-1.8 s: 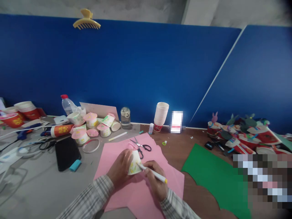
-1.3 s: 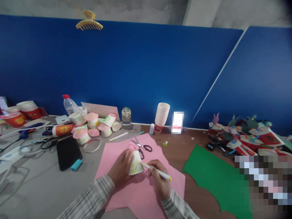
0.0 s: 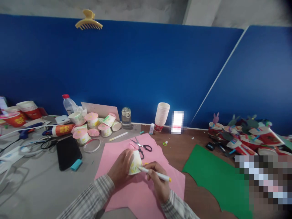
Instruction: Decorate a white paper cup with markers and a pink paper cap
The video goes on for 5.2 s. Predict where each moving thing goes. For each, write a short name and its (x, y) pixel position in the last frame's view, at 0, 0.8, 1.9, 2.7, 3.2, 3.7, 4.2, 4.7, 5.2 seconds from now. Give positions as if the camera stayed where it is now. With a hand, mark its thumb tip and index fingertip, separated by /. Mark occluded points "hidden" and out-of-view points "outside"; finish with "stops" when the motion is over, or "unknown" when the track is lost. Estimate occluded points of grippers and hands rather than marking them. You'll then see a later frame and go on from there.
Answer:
white paper cup with drawings: (135, 164) (135, 163) (131, 156) (129, 153) (132, 157) (134, 157) (140, 164) (139, 161) (139, 161)
white marker with yellow end: (155, 174) (152, 166) (151, 160) (149, 157) (154, 155) (155, 160) (156, 166) (154, 173) (155, 190)
yellow marker cap: hidden hidden hidden (149, 158) (149, 158) (149, 158) (148, 163) (140, 170) (133, 160)
left hand: (140, 172)/(135, 150) (139, 172)/(132, 149) (136, 165)/(126, 146) (136, 165)/(125, 144) (134, 163)/(129, 147) (138, 171)/(135, 149) (135, 163)/(137, 154) (138, 171)/(143, 166) (132, 161)/(136, 156)
right hand: (150, 169)/(147, 170) (147, 170)/(147, 155) (146, 165)/(146, 150) (150, 165)/(145, 149) (152, 162)/(150, 147) unknown

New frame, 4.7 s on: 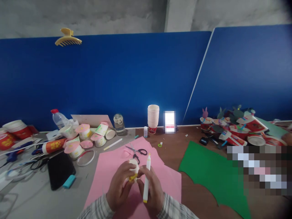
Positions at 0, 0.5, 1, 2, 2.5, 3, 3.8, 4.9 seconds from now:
white marker with yellow end: (147, 178) (147, 197) (144, 197) (127, 198) (134, 198) (140, 197) (149, 157) (149, 158)
yellow marker cap: (133, 178) (126, 168) (127, 171) (119, 191) (125, 182) (130, 175) (152, 148) hidden
left hand: (131, 179)/(135, 173) (125, 169)/(128, 163) (125, 173)/(131, 166) (117, 168)/(129, 164) (122, 182)/(136, 183) (105, 164)/(116, 158) (136, 178)/(129, 155) (132, 177)/(130, 158)
right hand: (139, 180)/(140, 169) (142, 204)/(134, 181) (135, 200)/(130, 184) (127, 211)/(119, 206) unknown

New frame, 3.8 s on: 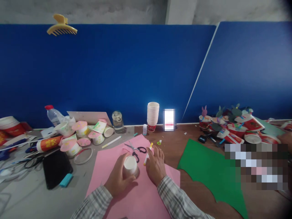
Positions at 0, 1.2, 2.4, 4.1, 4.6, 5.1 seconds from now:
white marker with green end: (111, 142) (111, 142) (146, 182) (165, 185) (208, 162) hidden
left hand: (136, 176)/(128, 153) (131, 175)/(129, 156) (130, 189)/(134, 180) unknown
right hand: (148, 160)/(146, 148) (122, 138)/(121, 134) (141, 193)/(135, 181) (155, 177)/(151, 189) (193, 153)/(197, 170) unknown

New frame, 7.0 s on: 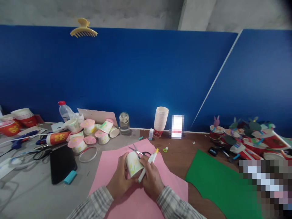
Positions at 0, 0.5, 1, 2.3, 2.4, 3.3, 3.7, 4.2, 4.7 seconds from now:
white marker with green end: (145, 168) (144, 172) (142, 176) (148, 188) stops
left hand: (140, 179)/(130, 153) (130, 171)/(125, 152) (136, 173)/(128, 153) (135, 174)/(130, 154) (135, 175)/(130, 154) stops
right hand: (141, 172)/(138, 160) (141, 173)/(136, 163) (140, 175)/(133, 174) (141, 179)/(138, 172) (141, 179)/(138, 172) (139, 178)/(137, 173) (139, 178)/(137, 173) (139, 178)/(136, 175) (139, 179)/(136, 176)

